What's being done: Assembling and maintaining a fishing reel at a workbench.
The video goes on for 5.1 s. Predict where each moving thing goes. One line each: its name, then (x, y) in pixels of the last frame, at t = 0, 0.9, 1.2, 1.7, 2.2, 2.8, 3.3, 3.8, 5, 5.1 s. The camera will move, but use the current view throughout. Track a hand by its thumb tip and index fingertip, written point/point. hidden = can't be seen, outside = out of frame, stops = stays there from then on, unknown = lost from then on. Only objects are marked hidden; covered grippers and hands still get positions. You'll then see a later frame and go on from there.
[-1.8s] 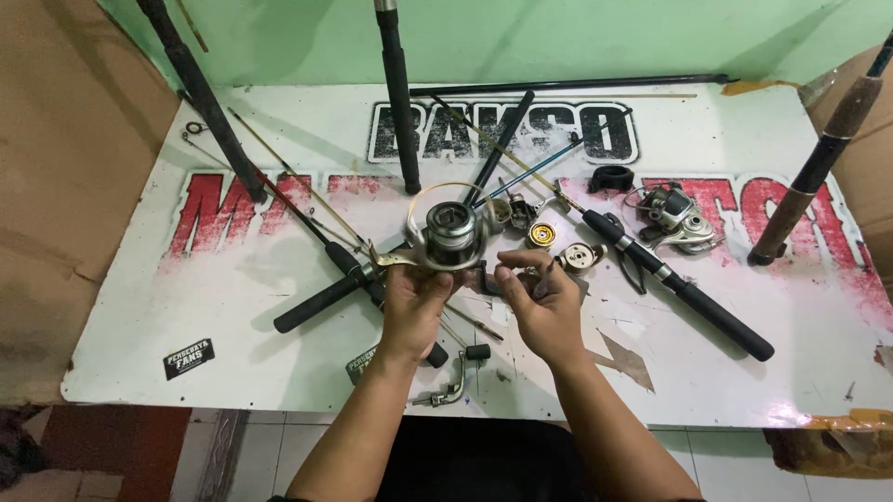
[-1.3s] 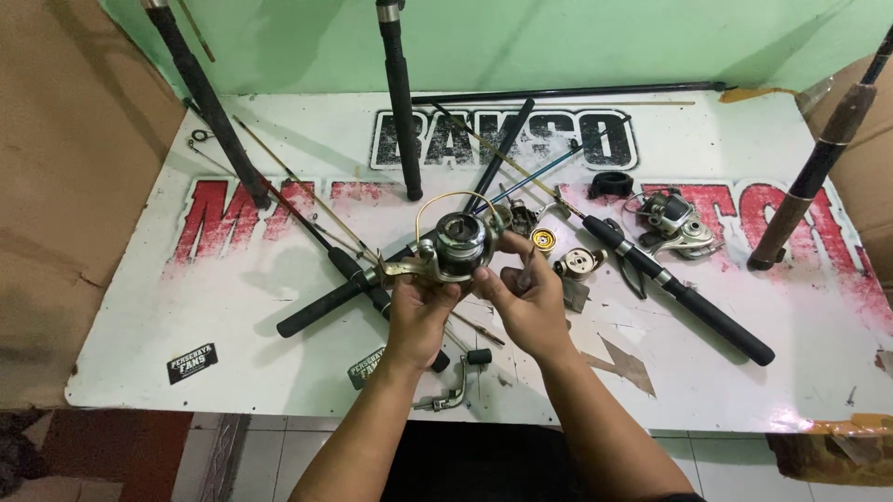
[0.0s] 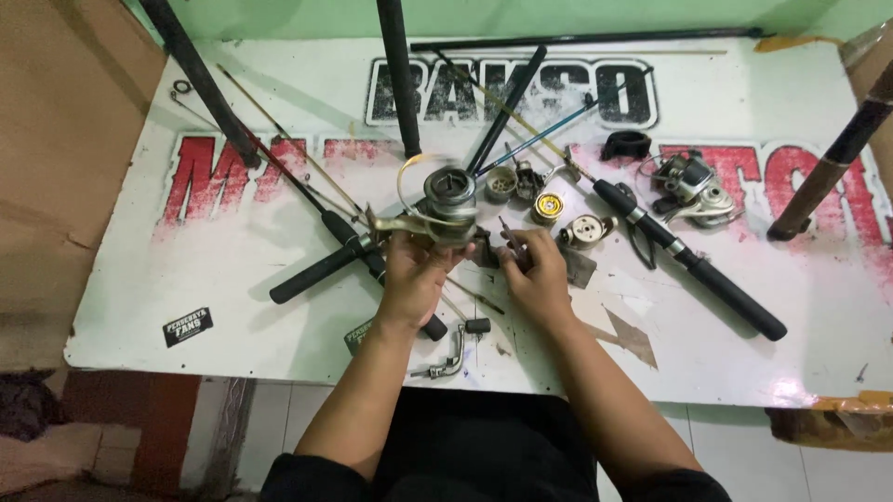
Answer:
silver spinning reel with wire bail: (445, 206) (415, 233) (400, 243) (411, 247) (382, 250) (411, 268) (456, 280) (456, 277) (472, 286) (476, 287)
round silver drag knob: hidden (550, 235) (550, 235) (550, 235) (550, 235) (522, 249) (493, 265) (499, 267) (514, 283) (514, 282)
slim pointed metal tool: (512, 240) (490, 232) (499, 226) (505, 220) (515, 228) stops
left hand: (450, 241)/(439, 216) (395, 235)/(412, 222) (375, 250)/(397, 231) (413, 256)/(397, 235) (377, 256)/(368, 227) (420, 292)/(392, 240) (462, 318)/(432, 262) (465, 309)/(436, 262) (476, 316)/(467, 270) (480, 318)/(469, 263)
right hand: (499, 250)/(505, 238) (503, 252)/(499, 227) (510, 250)/(507, 229) (504, 241)/(503, 227) (613, 211)/(618, 196) (543, 239)/(542, 242) (499, 266)/(499, 259) (508, 262)/(505, 258) (524, 295)/(525, 289) (520, 285)/(522, 281)

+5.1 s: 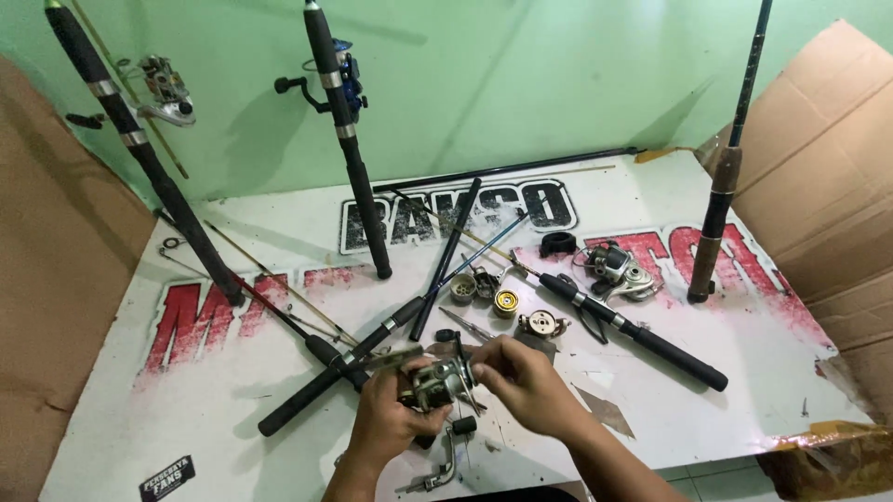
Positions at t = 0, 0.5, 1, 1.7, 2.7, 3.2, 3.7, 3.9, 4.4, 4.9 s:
silver spinning reel with wire bail: (438, 385) (430, 374) (436, 382) (433, 382) (433, 386) (428, 384) (431, 377) (437, 380) (432, 371) (429, 360)
round silver drag knob: (469, 372) (460, 364) (468, 371) (470, 371) (469, 373) (466, 369) (466, 364) (469, 369) (465, 361) (462, 352)
left hand: (446, 415)/(428, 363) (436, 404)/(419, 358) (448, 410)/(427, 363) (444, 411)/(428, 365) (443, 417)/(422, 366) (444, 412)/(421, 365) (447, 399)/(418, 362) (450, 402)/(424, 364) (442, 394)/(421, 342) (433, 379)/(409, 328)
right hand: (475, 374)/(476, 371) (471, 376)/(467, 364) (476, 358)/(483, 379) (476, 366)/(488, 379) (476, 370)/(486, 382) (472, 372)/(480, 378) (474, 371)/(463, 354) (472, 370)/(477, 371) (474, 368)/(463, 353) (465, 360)/(456, 342)

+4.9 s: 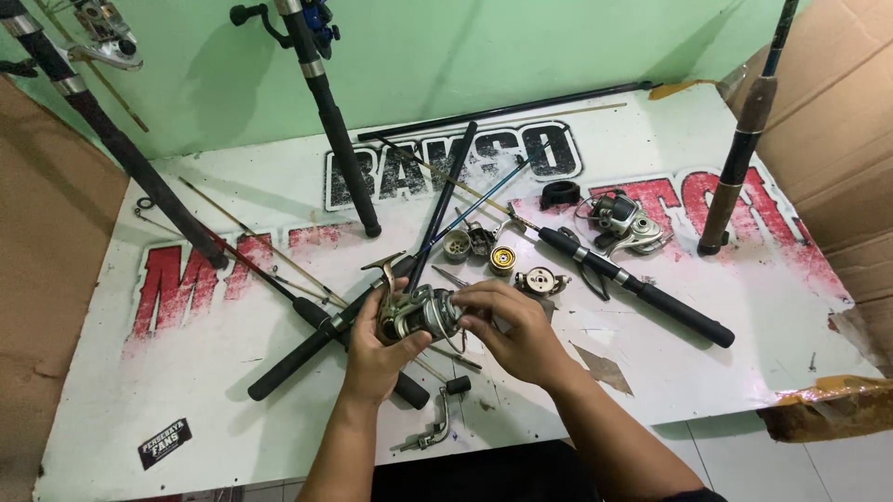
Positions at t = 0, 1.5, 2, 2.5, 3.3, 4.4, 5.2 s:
left hand: (429, 335)/(403, 283) (437, 340)/(403, 302) (427, 334)/(398, 299) (432, 342)/(408, 301) (442, 336)/(411, 299) (442, 343)/(411, 300) (444, 334)/(414, 294)
right hand: (461, 317)/(451, 299) (467, 313)/(463, 315) (466, 321)/(454, 306) (465, 310)/(478, 327) (465, 309)/(473, 321) (468, 311)/(471, 328) (463, 311)/(466, 312)

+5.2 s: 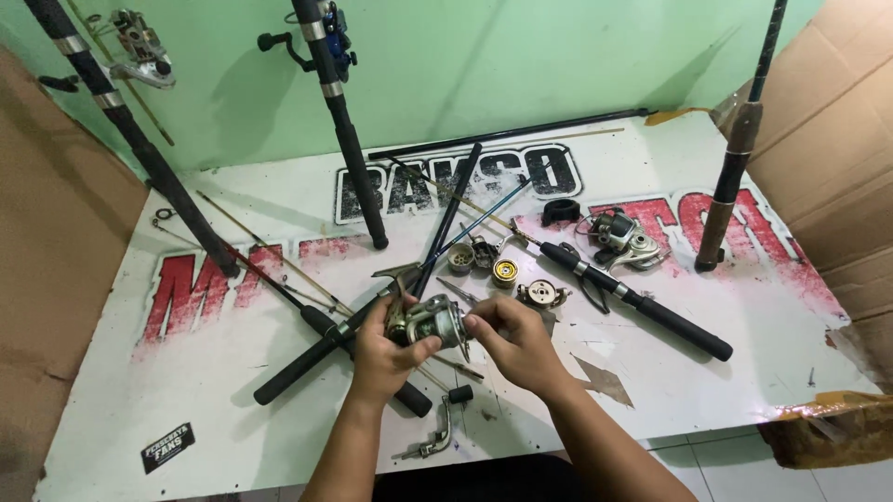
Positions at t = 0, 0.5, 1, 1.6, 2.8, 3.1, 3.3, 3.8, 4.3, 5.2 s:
silver spinning reel with wire bail: (428, 323) (432, 327) (440, 338) (433, 336) (427, 329) stops
left hand: (447, 343)/(419, 304) (446, 347)/(417, 307) (459, 357)/(426, 314) (449, 357)/(416, 315) (437, 350)/(411, 308) (452, 354)/(417, 311) (452, 353)/(420, 311) (455, 355)/(424, 309) (444, 346)/(420, 305) (439, 346)/(417, 308)
right hand: (466, 321)/(468, 321) (469, 326)/(469, 320) (476, 320)/(478, 339) (474, 328)/(476, 340) (471, 337)/(460, 319) (473, 326)/(476, 337) (469, 325)/(476, 332) (473, 325)/(481, 337) (474, 335)/(465, 316) (475, 333)/(461, 325)

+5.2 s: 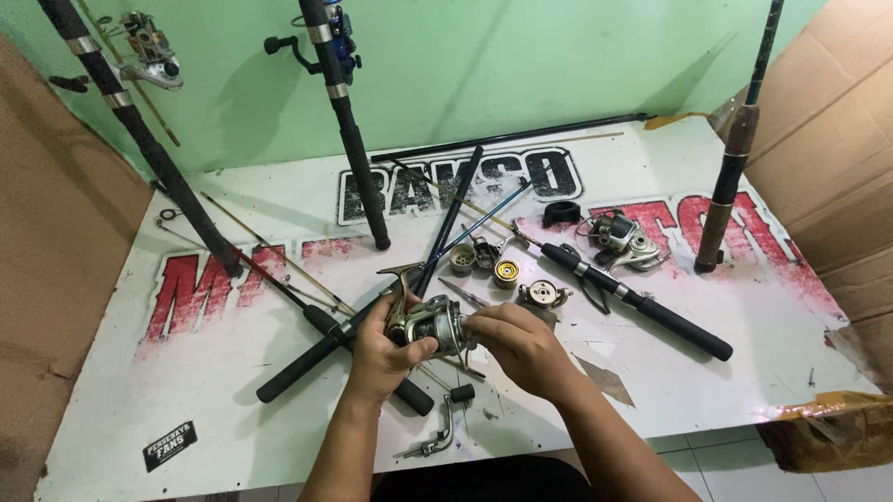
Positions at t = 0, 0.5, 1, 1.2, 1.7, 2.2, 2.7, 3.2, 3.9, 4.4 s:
left hand: (440, 343)/(419, 306) (447, 354)/(423, 312) (446, 346)/(420, 306) (454, 356)/(424, 310) (448, 348)/(421, 305) (443, 348)/(421, 306) (459, 353)/(426, 310) (446, 338)/(427, 304) (437, 328)/(429, 302) (445, 337)/(429, 307)
right hand: (476, 329)/(462, 321) (472, 334)/(477, 335) (474, 325)/(474, 326) (479, 327)/(475, 337) (472, 335)/(466, 315) (474, 337)/(471, 321) (482, 324)/(476, 336) (481, 331)/(470, 310) (473, 335)/(467, 319) (476, 332)/(474, 320)

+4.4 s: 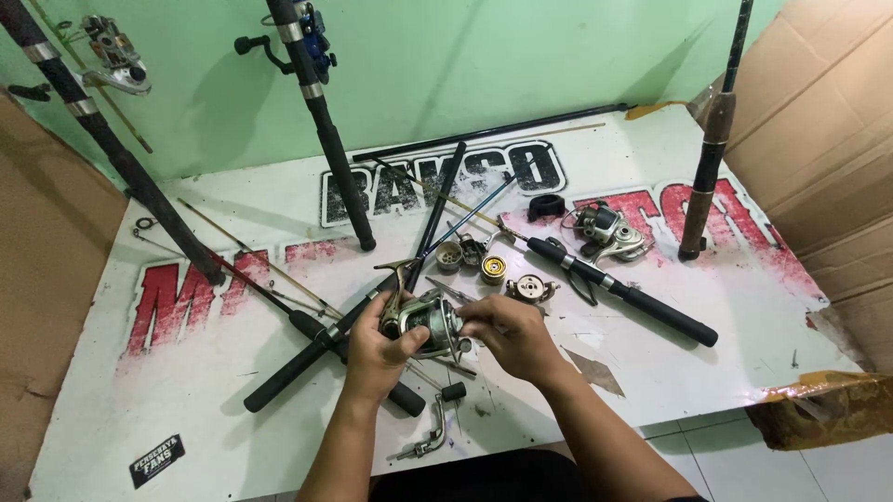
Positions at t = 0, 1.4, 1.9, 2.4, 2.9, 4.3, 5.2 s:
silver spinning reel with wire bail: (423, 326) (428, 325) (424, 314) (436, 297) (441, 286) (429, 285) (408, 285)
round silver drag knob: (458, 325) (461, 321) (456, 306) (437, 287) (445, 273) (431, 268) (409, 265)
left hand: (430, 332)/(414, 302) (440, 340)/(412, 311) (434, 331)/(405, 303) (408, 310)/(415, 292) (430, 318)/(423, 295) (428, 312)/(418, 297) (413, 315)/(402, 299)
right hand: (462, 325)/(459, 313) (468, 323)/(465, 321) (469, 309)/(461, 298) (445, 320)/(450, 290) (462, 296)/(466, 270) (438, 315)/(448, 272) (458, 314)/(467, 332)

